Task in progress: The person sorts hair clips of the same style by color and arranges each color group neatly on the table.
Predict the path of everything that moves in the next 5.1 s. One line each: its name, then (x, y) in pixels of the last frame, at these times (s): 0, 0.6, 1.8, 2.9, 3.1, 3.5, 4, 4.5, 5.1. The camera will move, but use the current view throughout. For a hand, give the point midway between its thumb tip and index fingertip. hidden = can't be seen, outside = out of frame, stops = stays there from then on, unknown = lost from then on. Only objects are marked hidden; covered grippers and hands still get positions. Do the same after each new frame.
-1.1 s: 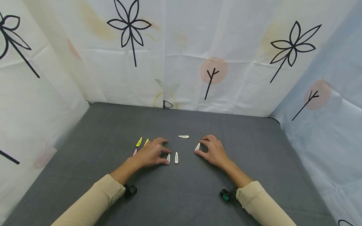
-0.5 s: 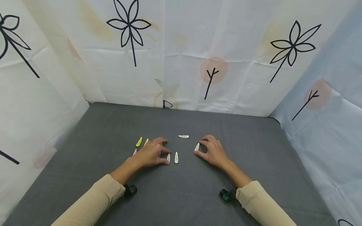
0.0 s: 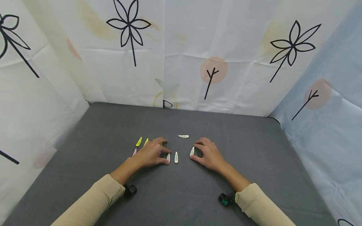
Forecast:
white hair clip: (192, 151) (186, 157) stops
right hand: (191, 153) (184, 158) (183, 160) (186, 138) (186, 141) (185, 142) (181, 136) stops

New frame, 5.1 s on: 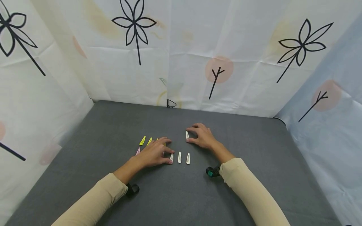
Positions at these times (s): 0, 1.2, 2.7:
white hair clip: (187, 136) (198, 154) (196, 160)
right hand: (185, 135) (196, 155) (194, 162)

